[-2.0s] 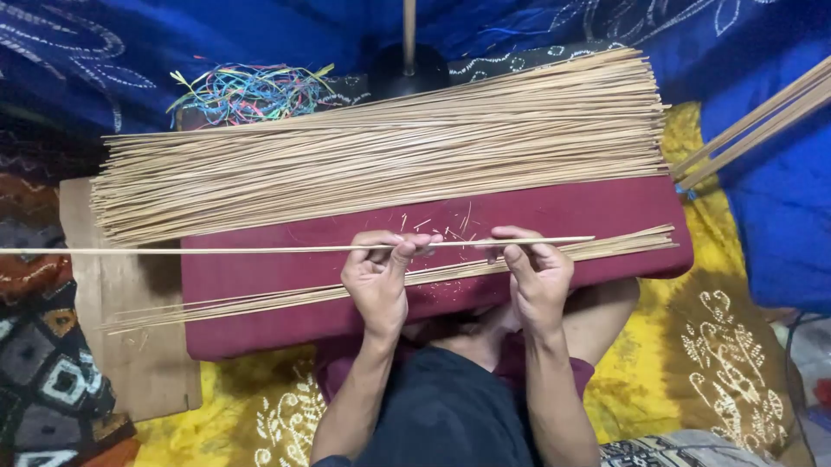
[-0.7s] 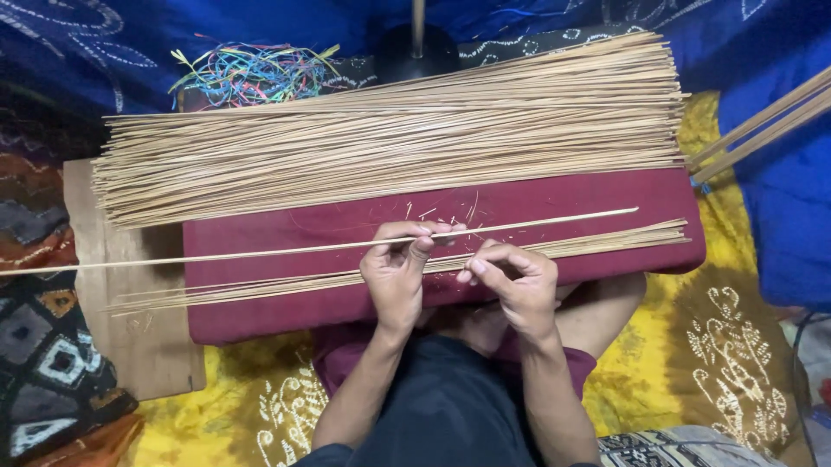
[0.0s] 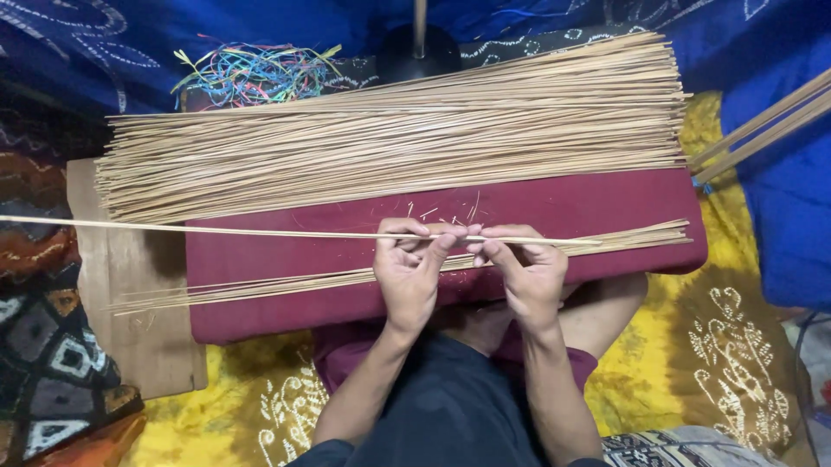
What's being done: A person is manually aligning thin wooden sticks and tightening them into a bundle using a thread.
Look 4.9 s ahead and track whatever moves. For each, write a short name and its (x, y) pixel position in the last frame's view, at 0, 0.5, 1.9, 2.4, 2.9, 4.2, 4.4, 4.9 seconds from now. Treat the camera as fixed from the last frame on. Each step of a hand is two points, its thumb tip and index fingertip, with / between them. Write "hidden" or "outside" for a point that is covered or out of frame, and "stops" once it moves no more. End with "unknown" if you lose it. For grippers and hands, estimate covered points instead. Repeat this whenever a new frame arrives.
thin wooden stick: (301, 233) (294, 247) (287, 261) (295, 264) (301, 245) (297, 256) (295, 249) (289, 244)
left hand: (451, 232)/(426, 231) (439, 235)/(414, 239) (435, 234)/(419, 240) (439, 236)/(418, 241) (445, 236)/(424, 242) (463, 242)/(430, 244) (453, 242)/(419, 242) (439, 234)/(408, 236)
right hand: (483, 241)/(482, 232) (491, 241)/(486, 237) (477, 232)/(467, 245) (476, 240)/(473, 245) (472, 261)/(476, 229) (489, 245)/(480, 259) (472, 272)/(471, 262) (531, 234)/(512, 237)

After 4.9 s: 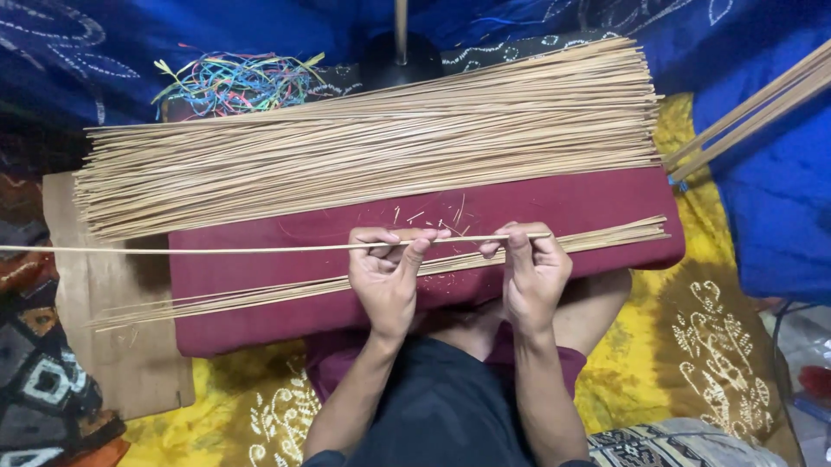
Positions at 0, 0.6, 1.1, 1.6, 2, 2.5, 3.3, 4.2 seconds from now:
thin wooden stick: (277, 249) (272, 248) (266, 248) (261, 243) (255, 240) (249, 239) (250, 273) (262, 247)
left hand: (427, 235)/(396, 238) (444, 239)/(411, 241) (457, 237)/(428, 238) (450, 237)/(421, 235) (454, 235)/(425, 236) (451, 234)/(422, 227) (465, 243)/(447, 250) (431, 229)/(442, 235)
right hand: (517, 233)/(498, 237) (533, 252)/(499, 242) (496, 257)/(484, 245) (498, 245)/(489, 253) (502, 236)/(487, 246) (539, 224)/(518, 214) (488, 231)/(482, 237) (490, 245)/(505, 217)

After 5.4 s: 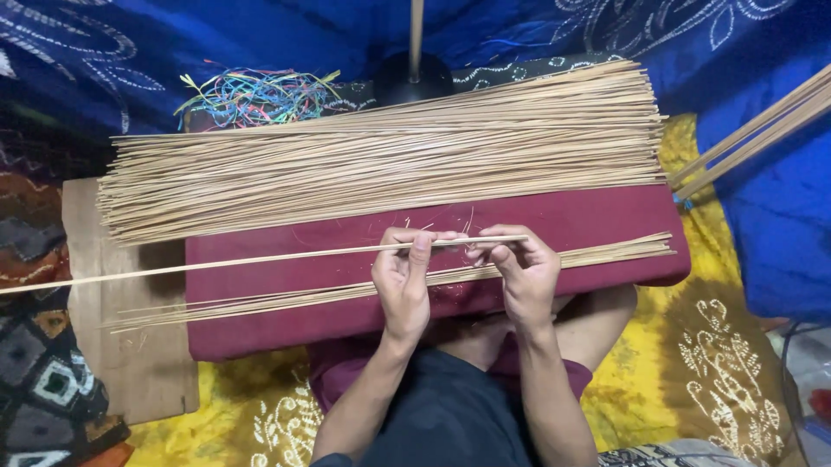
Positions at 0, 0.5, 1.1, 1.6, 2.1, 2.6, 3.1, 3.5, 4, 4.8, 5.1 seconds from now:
thin wooden stick: (265, 258) (263, 257) (269, 251) (276, 252) (318, 263) (375, 282) hidden hidden hidden hidden hidden
thin wooden stick: hidden hidden hidden hidden hidden hidden hidden hidden (397, 203) (500, 226) (553, 218)
left hand: (425, 233)/(437, 239) (423, 227)/(436, 233) (449, 229)/(446, 228) (451, 233)/(443, 234) (320, 252)/(340, 253) (302, 292)/(308, 330) (368, 307)/(355, 272) (369, 275)/(364, 255) (374, 226)/(367, 218) (318, 219)/(350, 215) (300, 229)/(318, 210)
right hand: (495, 248)/(484, 231) (510, 227)/(495, 236) (504, 235)/(498, 232) (530, 238)/(530, 232) (611, 235)/(615, 227) (625, 252)/(631, 242) (587, 276)/(602, 234) (549, 230)/(547, 214) (502, 175)/(499, 171) (580, 204)/(555, 210) (599, 202)/(573, 214)

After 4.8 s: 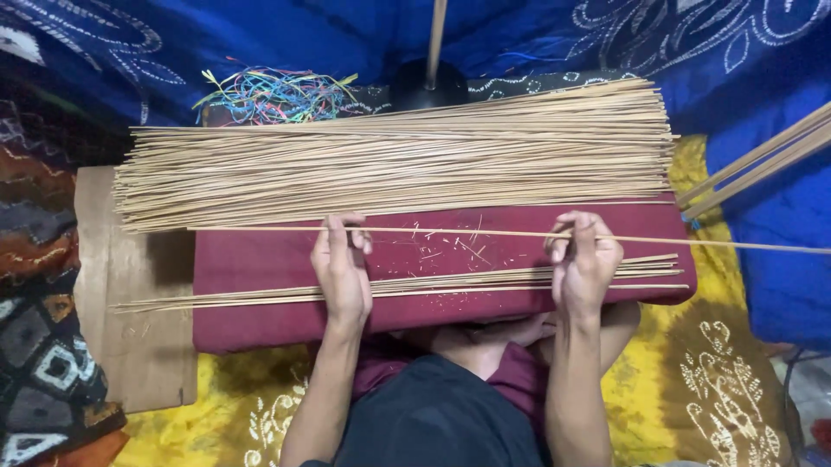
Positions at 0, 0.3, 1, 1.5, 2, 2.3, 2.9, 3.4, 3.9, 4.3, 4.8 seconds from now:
thin wooden stick: (509, 233) (561, 228) (595, 246) (597, 279) (618, 262) (619, 264) (613, 272) (612, 276) (606, 285) (608, 281) (595, 264)
left hand: (330, 218)/(361, 216) (313, 227)/(331, 210) (408, 239)/(424, 240) (406, 239)/(422, 237) (425, 250)/(444, 252) (437, 261)/(443, 263) (416, 244)/(428, 252) (414, 242)/(429, 249) (424, 241)/(438, 263) (433, 246)/(451, 261) (447, 249)/(455, 253)
right hand: (589, 215)/(563, 220) (608, 214)/(581, 225) (548, 230)/(534, 242) (495, 244)/(480, 250) (521, 244)/(500, 255) (531, 249)/(513, 259) (512, 262)/(496, 267) (513, 261)/(495, 261) (506, 265)/(487, 268) (506, 259)/(485, 264) (528, 251)/(506, 257)

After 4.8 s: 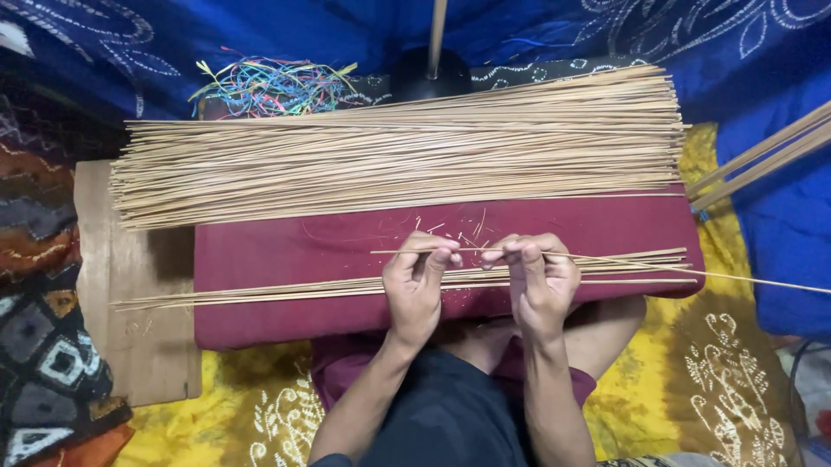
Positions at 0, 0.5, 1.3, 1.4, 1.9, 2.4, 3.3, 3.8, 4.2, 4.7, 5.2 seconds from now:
thin wooden stick: (601, 259) (594, 267) (577, 259) (580, 252) (564, 277) (545, 264) (521, 257) (526, 252) (498, 248) (485, 246) (466, 248)
left hand: (448, 244)/(457, 248) (426, 238)/(448, 245) (445, 240)/(465, 247) (457, 244)/(470, 246) (437, 229)/(451, 252) (460, 243)/(469, 250) (453, 244)/(430, 227) (461, 242)/(471, 230) (461, 243)/(453, 238) (433, 234)/(429, 226) (443, 240)/(434, 236)
right hand: (531, 246)/(509, 252) (523, 252)/(507, 256) (517, 246)/(496, 252) (519, 242)/(498, 249) (486, 259)/(472, 258) (514, 252)/(497, 259) (509, 252)/(495, 255) (534, 249)/(518, 252) (530, 245)/(517, 248) (518, 245)/(504, 250) (507, 251)/(503, 256)

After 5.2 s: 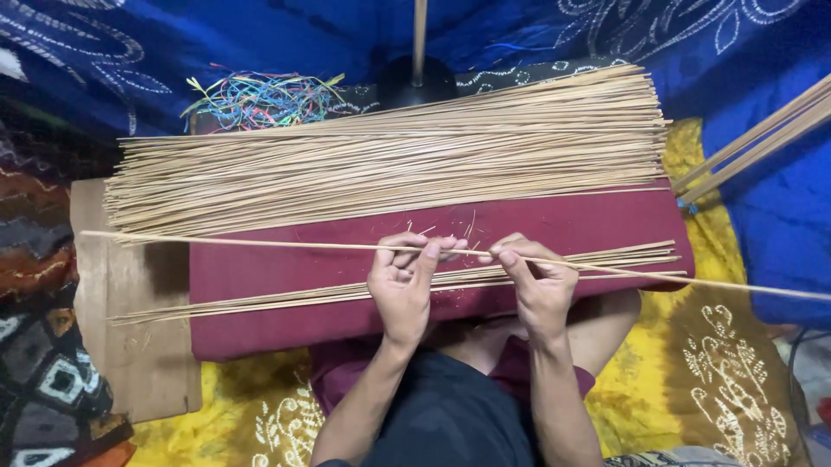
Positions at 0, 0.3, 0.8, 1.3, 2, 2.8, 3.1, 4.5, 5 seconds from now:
thin wooden stick: (457, 252) (445, 250) (460, 252) (458, 252) (450, 255) (441, 247) (444, 247) (390, 244) (367, 251)
left hand: (434, 245)/(425, 240) (436, 243)/(437, 241) (459, 249)/(465, 247) (455, 249)/(463, 249) (471, 253)/(454, 255) (455, 246)/(445, 242) (452, 248)/(442, 237) (441, 240)/(435, 231) (454, 244)/(445, 239)
right hand: (498, 253)/(495, 257) (508, 248)/(498, 253) (530, 248)/(519, 252) (537, 257)/(522, 257) (528, 256)/(509, 259) (530, 246)/(512, 250) (531, 246)/(513, 250) (534, 242)/(520, 240) (524, 242)/(512, 251)

